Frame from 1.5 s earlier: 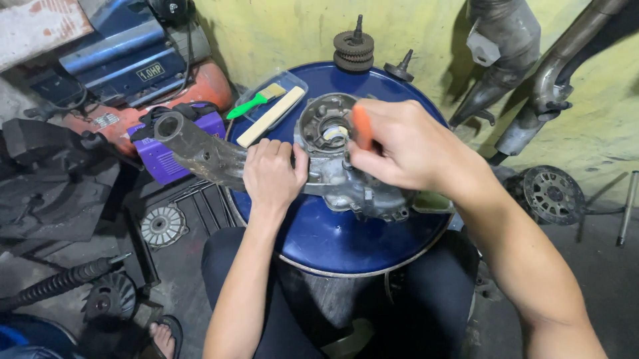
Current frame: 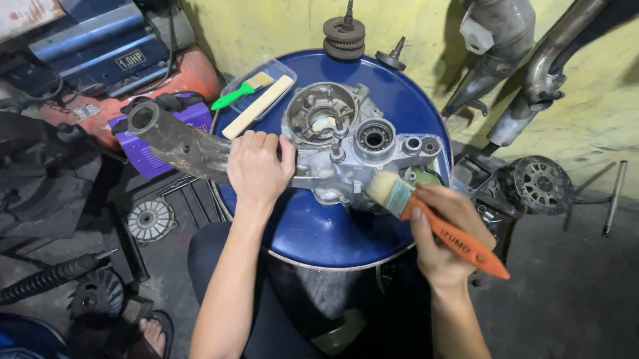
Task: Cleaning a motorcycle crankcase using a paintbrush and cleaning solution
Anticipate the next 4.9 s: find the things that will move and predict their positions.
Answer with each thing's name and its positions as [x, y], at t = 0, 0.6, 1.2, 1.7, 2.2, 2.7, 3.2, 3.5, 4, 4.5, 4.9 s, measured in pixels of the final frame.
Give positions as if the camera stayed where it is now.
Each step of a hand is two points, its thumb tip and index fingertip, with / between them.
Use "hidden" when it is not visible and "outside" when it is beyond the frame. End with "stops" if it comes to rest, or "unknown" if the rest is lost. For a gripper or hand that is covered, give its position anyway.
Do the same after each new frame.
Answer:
orange-handled paintbrush: [431, 221] [418, 236] [401, 229] [408, 243] [410, 231] [435, 233] [466, 174] [444, 170] [453, 174] [486, 183] [486, 217]
right hand: [412, 204]/[417, 197] [407, 218]/[407, 210] [380, 217]/[378, 210] [387, 232]/[385, 228] [386, 218]/[384, 216] [412, 219]/[418, 216] [445, 167]/[457, 168] [429, 169]/[434, 173] [437, 169]/[441, 174] [473, 165]/[478, 172] [473, 199]/[483, 206]

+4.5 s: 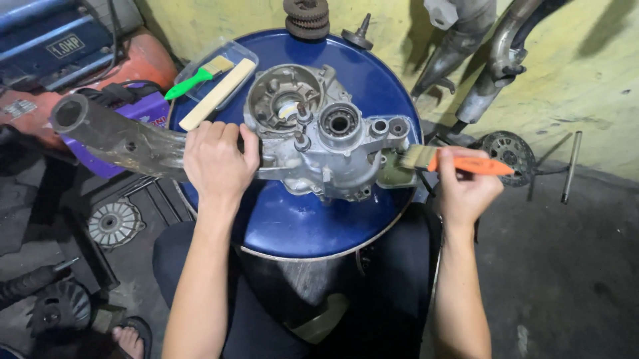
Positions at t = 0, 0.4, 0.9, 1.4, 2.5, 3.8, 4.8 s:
orange-handled paintbrush: [454, 163] [454, 199] [421, 179] [389, 213] [388, 217] [418, 206] [422, 197]
right hand: [440, 146]/[446, 153] [441, 181]/[451, 187] [402, 172]/[419, 168] [374, 195]/[385, 197] [370, 207]/[385, 186] [408, 193]/[425, 180] [404, 181]/[413, 165]

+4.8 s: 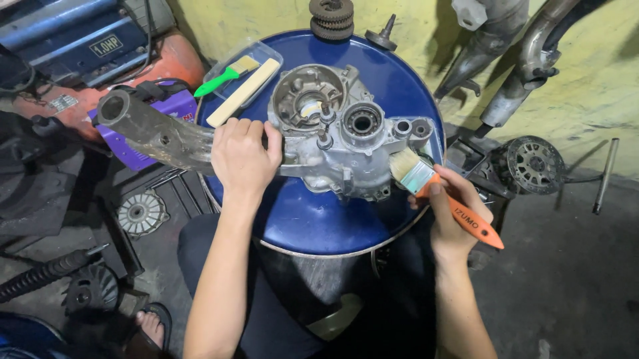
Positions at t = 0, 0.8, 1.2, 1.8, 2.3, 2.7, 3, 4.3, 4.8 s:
orange-handled paintbrush: [443, 197] [466, 168] [459, 157] [459, 167] [453, 157] [444, 163] [456, 168] [455, 184] [461, 172]
right hand: [425, 181]/[436, 166] [449, 157]/[448, 148] [446, 144]/[439, 137] [448, 154]/[442, 146] [445, 146]/[437, 140] [440, 152]/[430, 147] [446, 158]/[438, 152] [433, 172]/[443, 155] [446, 159]/[450, 147]

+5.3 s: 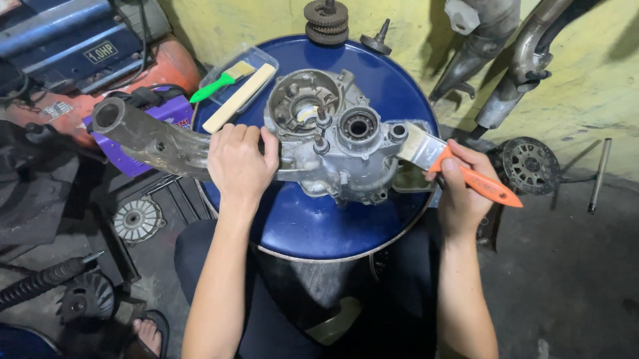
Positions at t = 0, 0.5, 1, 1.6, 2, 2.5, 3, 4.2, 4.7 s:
orange-handled paintbrush: [455, 169] [448, 189] [455, 181] [453, 173] [447, 189] [458, 188] [450, 175] [455, 178] [450, 176]
right hand: [449, 161]/[455, 143] [432, 177]/[442, 163] [446, 162]/[449, 152] [448, 161]/[453, 147] [429, 173]/[438, 162] [440, 173]/[448, 159] [452, 164]/[452, 153] [436, 164]/[443, 153] [444, 161]/[446, 146]

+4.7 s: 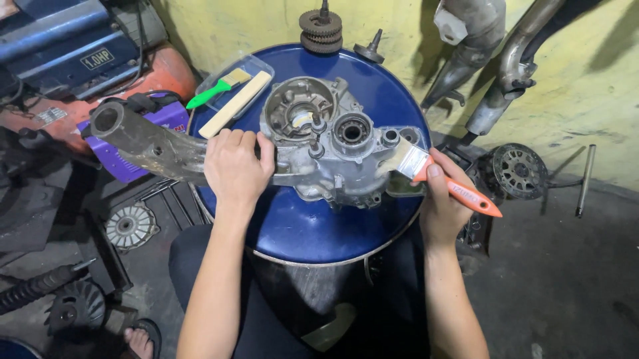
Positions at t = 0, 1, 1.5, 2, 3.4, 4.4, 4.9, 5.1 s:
orange-handled paintbrush: [441, 178] [458, 180] [444, 176] [433, 184] [433, 193] [444, 185] [441, 178] [437, 189]
right hand: [435, 164]/[437, 150] [436, 166]/[441, 150] [424, 163]/[437, 143] [415, 177]/[428, 159] [409, 177]/[420, 169] [430, 171]/[425, 174] [432, 160]/[427, 166] [417, 170]/[420, 171]

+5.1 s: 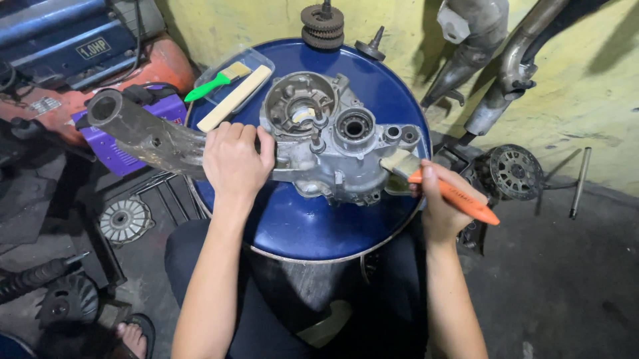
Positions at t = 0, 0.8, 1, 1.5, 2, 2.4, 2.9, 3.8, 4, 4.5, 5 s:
orange-handled paintbrush: [438, 187] [438, 181] [444, 173] [448, 165] [442, 177] [448, 173] [441, 178] [441, 177] [440, 178] [439, 177] [459, 184]
right hand: [419, 168]/[422, 169] [423, 167]/[430, 158] [414, 162]/[420, 156] [429, 156]/[430, 144] [419, 164]/[431, 148] [431, 167]/[449, 148] [418, 170]/[430, 154] [426, 164]/[433, 152] [428, 165]/[436, 153] [421, 167]/[430, 157] [440, 170]/[444, 161]

